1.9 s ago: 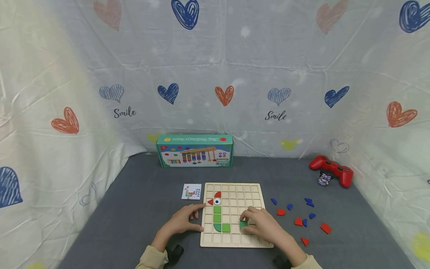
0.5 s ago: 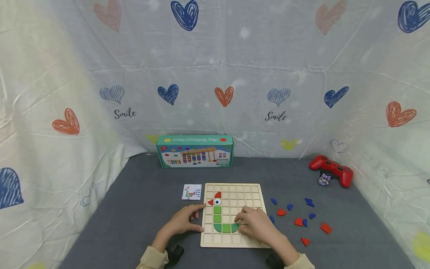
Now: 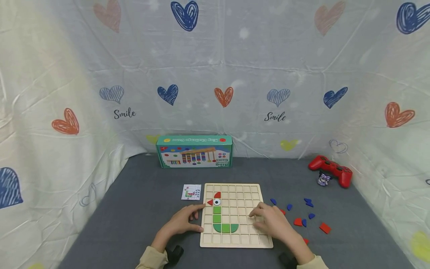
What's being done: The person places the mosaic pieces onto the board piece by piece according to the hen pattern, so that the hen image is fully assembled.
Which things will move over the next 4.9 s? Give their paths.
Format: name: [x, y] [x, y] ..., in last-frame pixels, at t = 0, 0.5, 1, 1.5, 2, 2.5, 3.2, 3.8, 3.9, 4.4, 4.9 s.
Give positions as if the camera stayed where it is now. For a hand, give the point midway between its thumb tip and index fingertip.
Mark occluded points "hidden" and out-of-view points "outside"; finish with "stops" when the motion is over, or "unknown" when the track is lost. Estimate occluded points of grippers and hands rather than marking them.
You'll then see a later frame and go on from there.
red quarter-circle tile: [282, 211] [282, 211] [280, 213] [283, 215] [278, 214] [262, 212] [242, 214] [230, 216] [229, 216] stops
right hand: [249, 222] [267, 216] [276, 216] [280, 217] [275, 216] [259, 215] [238, 217] [226, 218] stops

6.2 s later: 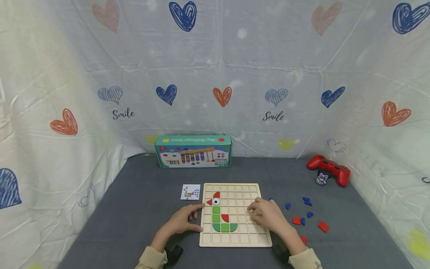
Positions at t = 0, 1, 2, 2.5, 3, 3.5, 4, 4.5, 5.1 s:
red square tile: [323, 226] hidden [324, 226] [318, 225] [298, 220] [275, 216] [256, 216] [240, 216] [234, 218]
right hand: [247, 215] [286, 219] [321, 228] [316, 228] [297, 223] [273, 218] [253, 218] [238, 218] [231, 219]

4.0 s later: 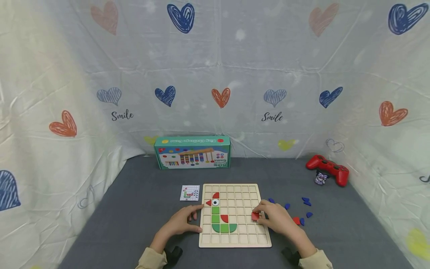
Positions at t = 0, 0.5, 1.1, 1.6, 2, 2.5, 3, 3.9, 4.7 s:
red square tile: [255, 216] [240, 217] [233, 218] stops
red quarter-circle tile: [297, 220] [297, 220] [297, 220] [297, 220] [297, 220] [297, 220] [297, 220] [296, 221] [286, 218]
right hand: [253, 218] [237, 218] [231, 219] [233, 219] [245, 219] [265, 219] [280, 221] [293, 224] [284, 221]

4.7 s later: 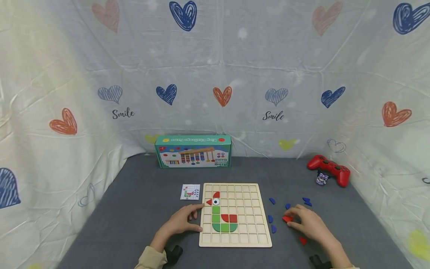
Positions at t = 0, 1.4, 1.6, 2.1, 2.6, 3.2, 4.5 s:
red quarter-circle tile: [287, 218] [254, 215] [251, 215] [248, 216] [247, 217] [243, 218] [241, 218]
right hand: [285, 221] [250, 218] [247, 217] [244, 218] [245, 215] [242, 217] [248, 220]

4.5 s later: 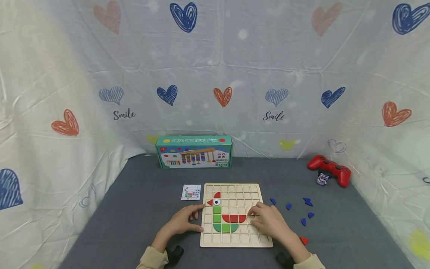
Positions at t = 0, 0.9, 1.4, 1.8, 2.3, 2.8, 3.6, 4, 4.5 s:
red triangle tile: [304, 241] [304, 241] [304, 241] [305, 241] [300, 239] [285, 235] [262, 231] [249, 233] [238, 233]
right hand: [248, 220] [278, 227] [294, 238] [301, 245] [297, 242] [282, 236] [259, 232] [247, 234] [235, 236]

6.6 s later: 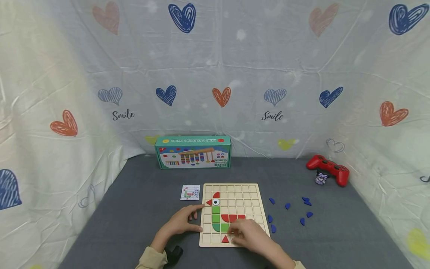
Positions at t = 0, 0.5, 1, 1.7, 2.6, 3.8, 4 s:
blue half-round tile: [270, 219] [270, 219] [270, 219] [270, 219] [271, 219] [250, 212] [247, 211]
right hand: [229, 239] [242, 232] [259, 224] [269, 222] [270, 221] [248, 215] [245, 213]

